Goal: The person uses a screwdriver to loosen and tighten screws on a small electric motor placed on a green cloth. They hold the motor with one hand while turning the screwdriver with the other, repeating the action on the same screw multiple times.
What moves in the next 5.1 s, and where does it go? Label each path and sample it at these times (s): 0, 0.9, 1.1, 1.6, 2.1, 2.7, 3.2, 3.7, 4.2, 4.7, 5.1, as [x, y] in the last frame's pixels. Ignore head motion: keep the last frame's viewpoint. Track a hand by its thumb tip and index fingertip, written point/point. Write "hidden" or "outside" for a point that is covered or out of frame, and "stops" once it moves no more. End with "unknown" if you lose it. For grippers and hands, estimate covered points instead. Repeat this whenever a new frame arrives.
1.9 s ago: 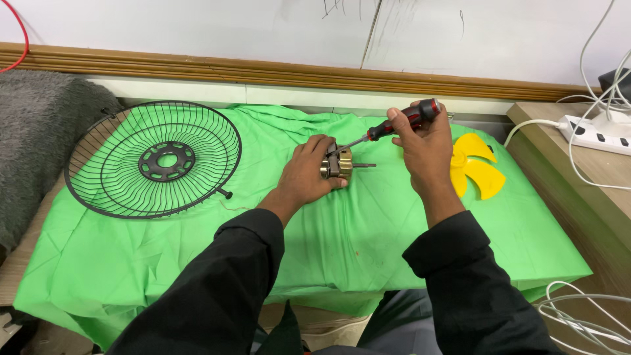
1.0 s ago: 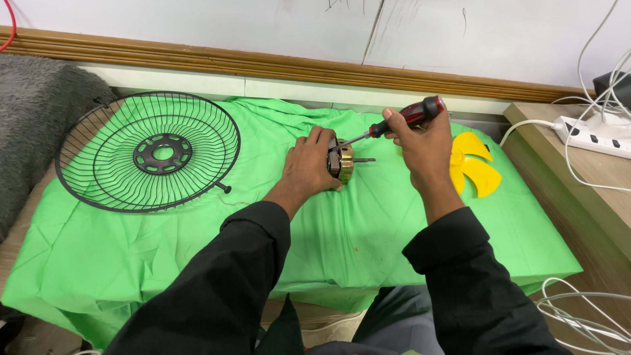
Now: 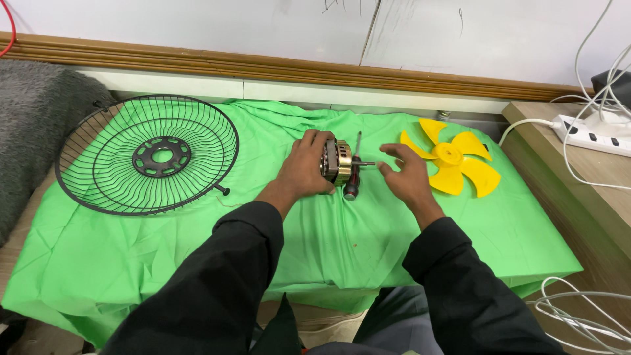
small metal electric motor: [337, 163] [336, 160] [335, 160] [333, 159] [332, 159] [330, 159] [328, 160] [328, 160] [323, 159] [313, 157] [312, 159]
metal motor end cover: [324, 162] [322, 158] [321, 157] [318, 156] [318, 155] [316, 155] [314, 155] [314, 155] [310, 154] [302, 152] [300, 152]
left hand: [331, 194]/[332, 138] [329, 187]/[333, 140] [328, 185]/[329, 139] [327, 183]/[327, 137] [326, 184]/[328, 139] [325, 185]/[326, 141] [324, 186]/[324, 140] [325, 187]/[324, 136] [319, 185]/[320, 137] [306, 182]/[303, 130] [302, 179]/[300, 130]
right hand: [379, 164]/[382, 147] [336, 195]/[333, 146] [333, 195]/[335, 141] [332, 194]/[333, 140] [331, 194]/[336, 143] [334, 195]/[328, 146] [332, 196]/[327, 148] [330, 198]/[329, 152] [325, 197]/[326, 150] [310, 195]/[316, 140] [309, 191]/[317, 140]

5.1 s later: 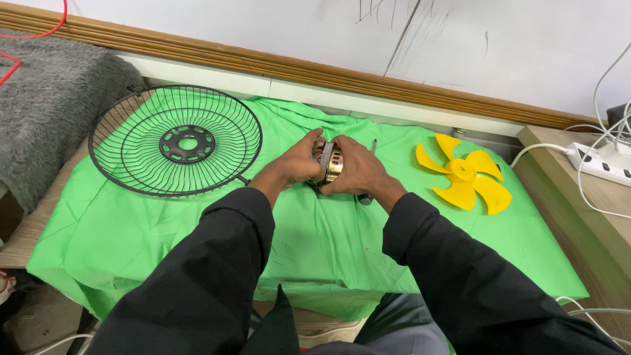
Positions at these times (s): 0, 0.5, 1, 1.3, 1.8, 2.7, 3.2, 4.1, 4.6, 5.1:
small metal electric motor: [330, 161] [340, 169] [357, 161] [352, 165] [352, 165] [353, 164] [353, 164] [351, 162] [345, 164] [343, 164]
metal motor end cover: [318, 153] [324, 166] [320, 162] [335, 162] [336, 161] [337, 160] [338, 158] [338, 154] [333, 156] [332, 153]
left hand: [319, 179]/[320, 131] [319, 183]/[337, 148] [317, 177]/[331, 141] [331, 177]/[344, 141] [331, 177]/[345, 137] [334, 178]/[346, 139] [334, 177]/[348, 136] [350, 182]/[340, 136] [337, 189]/[332, 140] [348, 174]/[328, 142]
right hand: [325, 192]/[337, 142] [335, 197]/[344, 153] [348, 187]/[356, 146] [346, 192]/[351, 150] [346, 193]/[354, 147] [347, 192]/[353, 148] [348, 192]/[356, 146] [339, 191]/[357, 145] [335, 195]/[356, 140] [329, 200]/[353, 136]

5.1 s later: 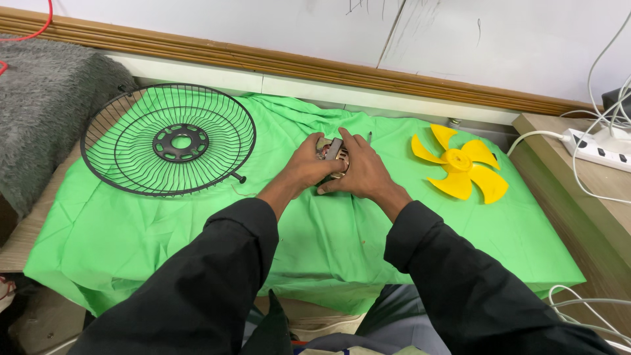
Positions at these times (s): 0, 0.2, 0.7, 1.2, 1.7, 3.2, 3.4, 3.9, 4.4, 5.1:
red and black screwdriver: [370, 139] [370, 139] [370, 139] [368, 169] [387, 128] [375, 93] [388, 98] [393, 105] [392, 103] [387, 102]
metal motor end cover: [323, 147] [326, 144] [320, 140] [323, 140] [334, 136] [331, 143] [332, 144] [336, 142] stops
left hand: [340, 167]/[320, 136] [347, 169]/[321, 129] [345, 168]/[315, 139] [345, 170]/[317, 138] [349, 174]/[329, 129] [340, 178]/[333, 134] [339, 178]/[331, 133] [344, 181]/[330, 138] [343, 179]/[336, 137] [341, 182]/[342, 135]
right hand: [323, 194]/[344, 129] [321, 193]/[350, 120] [378, 161]/[375, 154] [369, 168]/[369, 176] [410, 123]/[413, 121] [373, 77]/[401, 45] [397, 88]/[415, 53] [404, 100]/[421, 61] [401, 99]/[420, 58] [406, 94]/[423, 62]

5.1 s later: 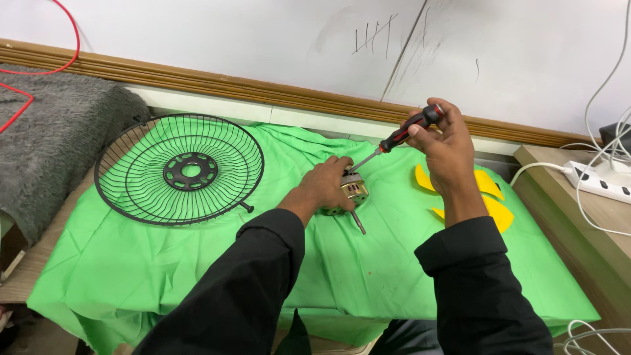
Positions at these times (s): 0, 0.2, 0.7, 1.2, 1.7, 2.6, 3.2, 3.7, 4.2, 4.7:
right hand: [413, 129]/[430, 99] [408, 122]/[429, 101] [406, 125]/[432, 106] [407, 126]/[430, 102] [411, 131]/[436, 108] [409, 130]/[433, 103] [409, 133]/[437, 106] [412, 132]/[442, 109] [415, 128]/[431, 101] [410, 132]/[427, 96]

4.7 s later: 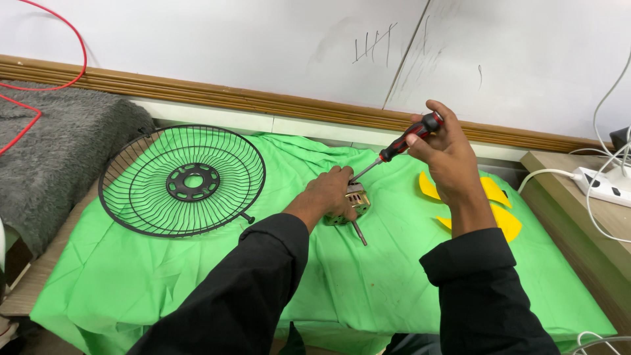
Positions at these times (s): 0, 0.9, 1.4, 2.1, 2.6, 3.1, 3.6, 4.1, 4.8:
right hand: [411, 140]/[427, 104] [411, 138]/[429, 115] [411, 138]/[428, 112] [414, 147]/[428, 105] [414, 144]/[434, 109] [414, 144]/[432, 106] [415, 145]/[433, 112] [417, 142]/[436, 111] [414, 135]/[434, 120]

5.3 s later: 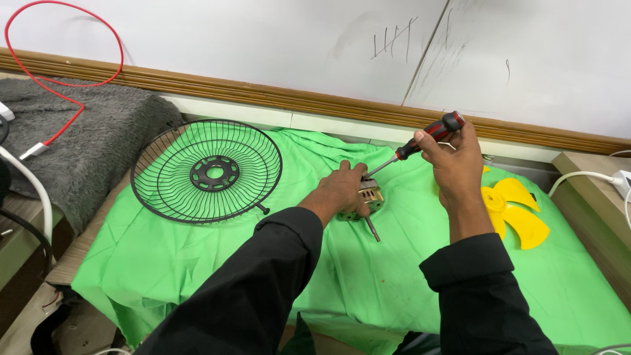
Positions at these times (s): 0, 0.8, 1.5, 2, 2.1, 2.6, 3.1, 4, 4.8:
right hand: [419, 135]/[441, 121] [430, 132]/[453, 103] [432, 139]/[458, 109] [435, 136]/[453, 105] [435, 138]/[460, 106] [428, 136]/[453, 107] [432, 144]/[459, 118] [426, 132]/[451, 101] [432, 140]/[449, 113]

